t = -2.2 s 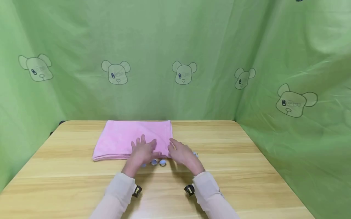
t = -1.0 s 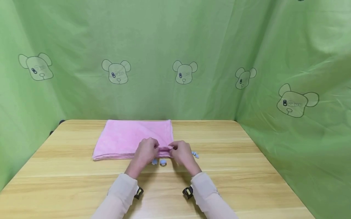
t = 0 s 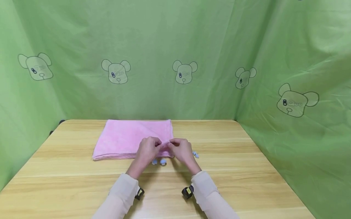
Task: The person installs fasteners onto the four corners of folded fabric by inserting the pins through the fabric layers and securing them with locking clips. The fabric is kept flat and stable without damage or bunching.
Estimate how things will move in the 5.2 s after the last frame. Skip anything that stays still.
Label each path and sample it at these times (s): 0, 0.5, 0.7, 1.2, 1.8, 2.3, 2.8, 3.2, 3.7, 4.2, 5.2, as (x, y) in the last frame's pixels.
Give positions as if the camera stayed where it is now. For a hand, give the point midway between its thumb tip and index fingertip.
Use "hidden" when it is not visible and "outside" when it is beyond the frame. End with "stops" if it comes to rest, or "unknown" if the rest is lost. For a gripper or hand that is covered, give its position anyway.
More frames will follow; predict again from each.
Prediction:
small blue-headed fastener pin: hidden (190, 153) (190, 153) (190, 153) (189, 153) (187, 150) (185, 147) (181, 147) (173, 148) (168, 149) hidden
right hand: (177, 142) (197, 138) (201, 142) (200, 152) (202, 153) (198, 153) (194, 146) (190, 146) (181, 148) (176, 148) (176, 146)

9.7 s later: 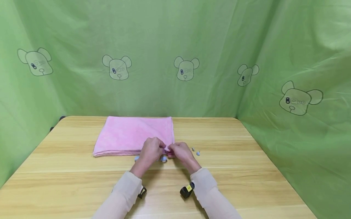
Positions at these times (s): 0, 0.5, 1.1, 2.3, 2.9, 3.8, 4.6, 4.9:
round light blue locking clip: (165, 159) (165, 159) (165, 159) hidden (165, 159) (163, 143) (164, 139) (164, 139)
left hand: (173, 147) (172, 147) (173, 148) (173, 158) (171, 158) (174, 146) (175, 137) (174, 137)

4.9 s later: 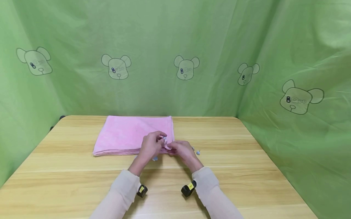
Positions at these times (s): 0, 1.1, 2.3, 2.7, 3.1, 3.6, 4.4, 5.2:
round light blue locking clip: (165, 139) (168, 141) (167, 141) (167, 143) (168, 141) (168, 141) (153, 128) (146, 128)
left hand: (174, 137) (175, 138) (175, 140) (176, 142) (172, 146) (174, 148) (163, 131) (152, 129)

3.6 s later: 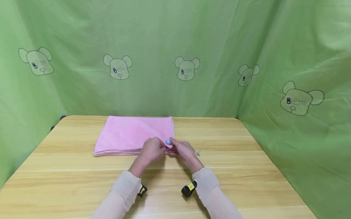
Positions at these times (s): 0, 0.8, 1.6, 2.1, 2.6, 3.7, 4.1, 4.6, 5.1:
round light blue locking clip: (168, 141) (154, 128) (146, 128) (142, 128) stops
left hand: (174, 149) (163, 131) (153, 129) (165, 139) (171, 150) (173, 146) (172, 143) (170, 141) (169, 141)
right hand: (177, 141) (178, 143) (178, 143) (178, 144) (182, 142) (180, 142) (180, 139) (180, 139) (192, 137)

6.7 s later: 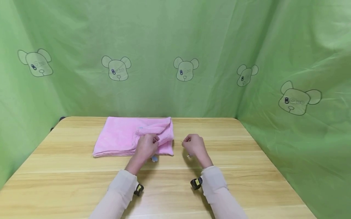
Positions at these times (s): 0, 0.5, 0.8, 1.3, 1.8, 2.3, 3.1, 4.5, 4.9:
small blue-headed fastener pin: (183, 144) (172, 140) (171, 140) (170, 139) (169, 140) (168, 143) hidden hidden hidden
left hand: (167, 141) (166, 139) (166, 139) (166, 139) (167, 140) (168, 141) (172, 141) (174, 146) (172, 147)
right hand: (191, 143) (180, 141) (179, 140) (178, 139) (177, 140) (177, 142) stops

